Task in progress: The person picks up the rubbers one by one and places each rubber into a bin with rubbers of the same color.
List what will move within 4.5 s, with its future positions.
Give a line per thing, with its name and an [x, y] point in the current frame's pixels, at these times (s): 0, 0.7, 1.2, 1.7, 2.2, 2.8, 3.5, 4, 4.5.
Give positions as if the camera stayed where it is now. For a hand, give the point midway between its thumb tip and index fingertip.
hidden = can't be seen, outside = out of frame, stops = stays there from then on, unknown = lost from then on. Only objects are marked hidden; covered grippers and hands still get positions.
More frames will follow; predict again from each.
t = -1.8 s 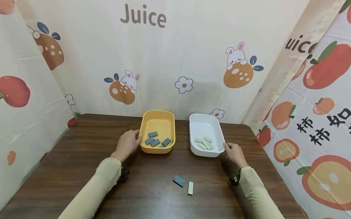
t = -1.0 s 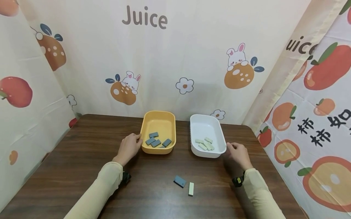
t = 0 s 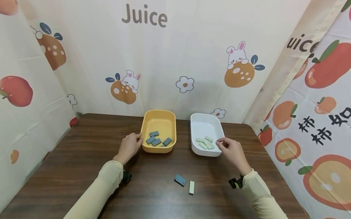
light green rubber: [192, 187] [192, 187] [192, 187] [192, 188] [193, 187] [195, 184] [195, 174] [196, 163] [198, 155]
right hand: [218, 144] [198, 161] [194, 175] [191, 183] [192, 186] [192, 188] [194, 175] [196, 165] [198, 156]

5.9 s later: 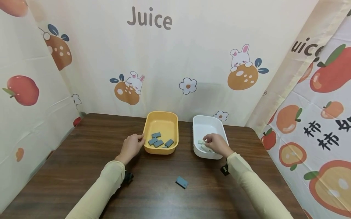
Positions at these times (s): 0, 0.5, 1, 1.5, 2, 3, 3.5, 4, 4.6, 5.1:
right hand: [205, 144] [200, 145] [198, 146] [197, 143] [199, 139] [216, 136] [221, 138] [227, 142] [231, 147] [231, 148]

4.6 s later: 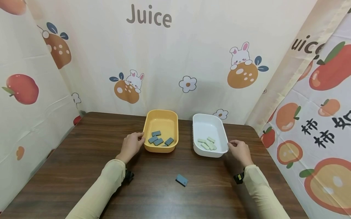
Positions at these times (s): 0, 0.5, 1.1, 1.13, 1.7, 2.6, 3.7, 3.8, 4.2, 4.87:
left hand: [143, 136] [143, 136] [147, 135] [148, 135] [160, 138] [176, 153] [187, 179] [187, 182] stops

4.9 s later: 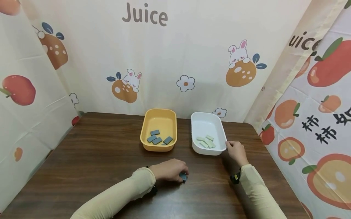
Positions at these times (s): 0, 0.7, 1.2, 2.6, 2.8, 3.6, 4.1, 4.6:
dark blue rubber: [183, 176] [181, 165] [178, 158] [165, 134] [165, 132] [165, 131] [165, 132] [166, 135]
left hand: [185, 180] [184, 167] [181, 160] [167, 134] stops

